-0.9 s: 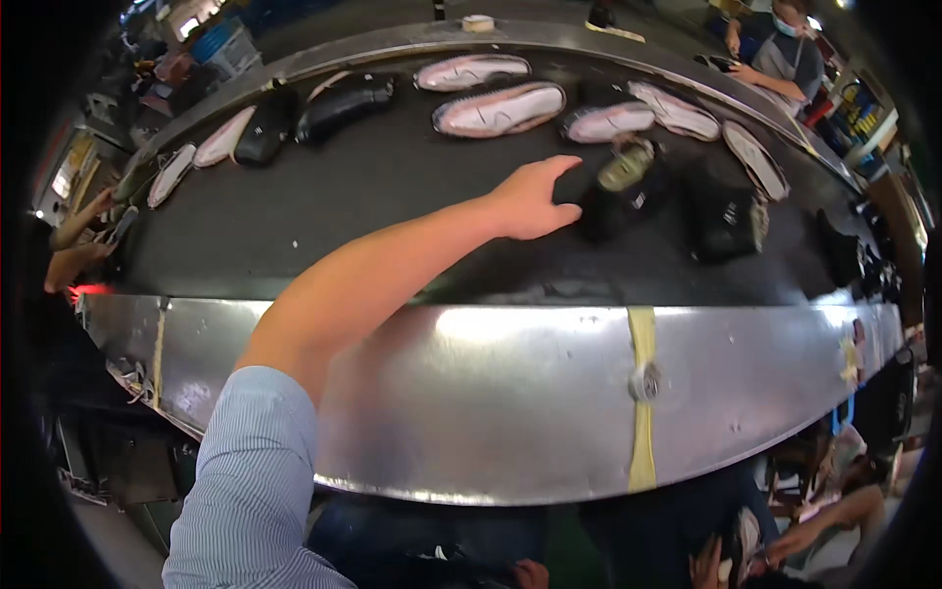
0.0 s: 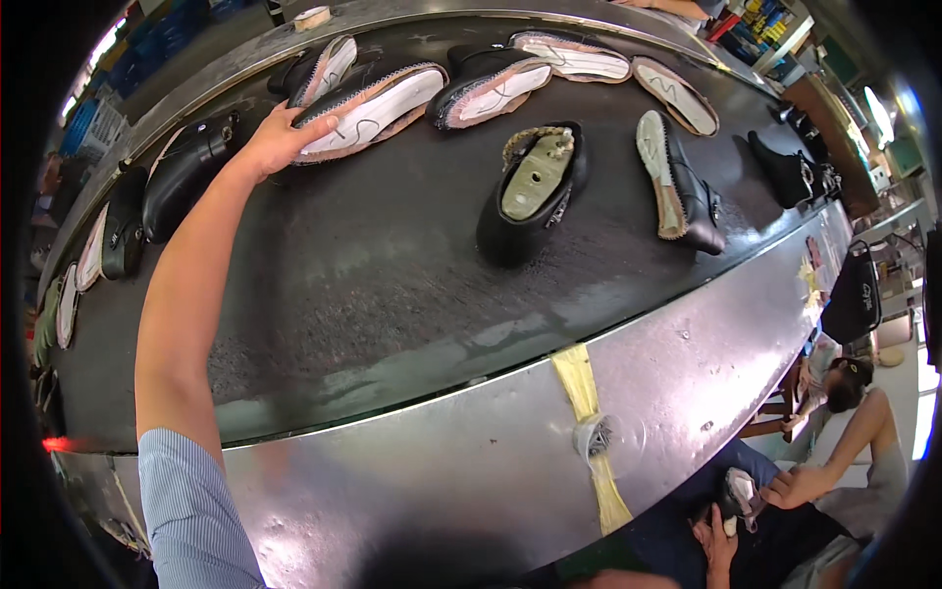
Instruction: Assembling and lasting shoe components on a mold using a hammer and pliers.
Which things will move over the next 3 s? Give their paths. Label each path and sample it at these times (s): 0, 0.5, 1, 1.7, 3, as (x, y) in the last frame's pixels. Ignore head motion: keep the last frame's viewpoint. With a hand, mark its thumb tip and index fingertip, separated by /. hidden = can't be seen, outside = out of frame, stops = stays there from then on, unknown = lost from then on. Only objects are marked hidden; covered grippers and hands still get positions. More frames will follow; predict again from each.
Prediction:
black lasted shoe with white insole: (368, 109) (256, 310) (186, 501) (191, 520) outside
black lasted shoe with white insole: (319, 71) (213, 245) (129, 469) outside outside
black buckled shoe on green last: (677, 183) (676, 176) (655, 186) (703, 260) (703, 260)
left hand: (332, 123)/(317, 111) (189, 364)/(170, 314) (162, 568)/(148, 540) (197, 543)/(137, 487) outside
right hand: (619, 562)/(621, 542) (704, 199)/(728, 204) (662, 230)/(695, 175) outside outside

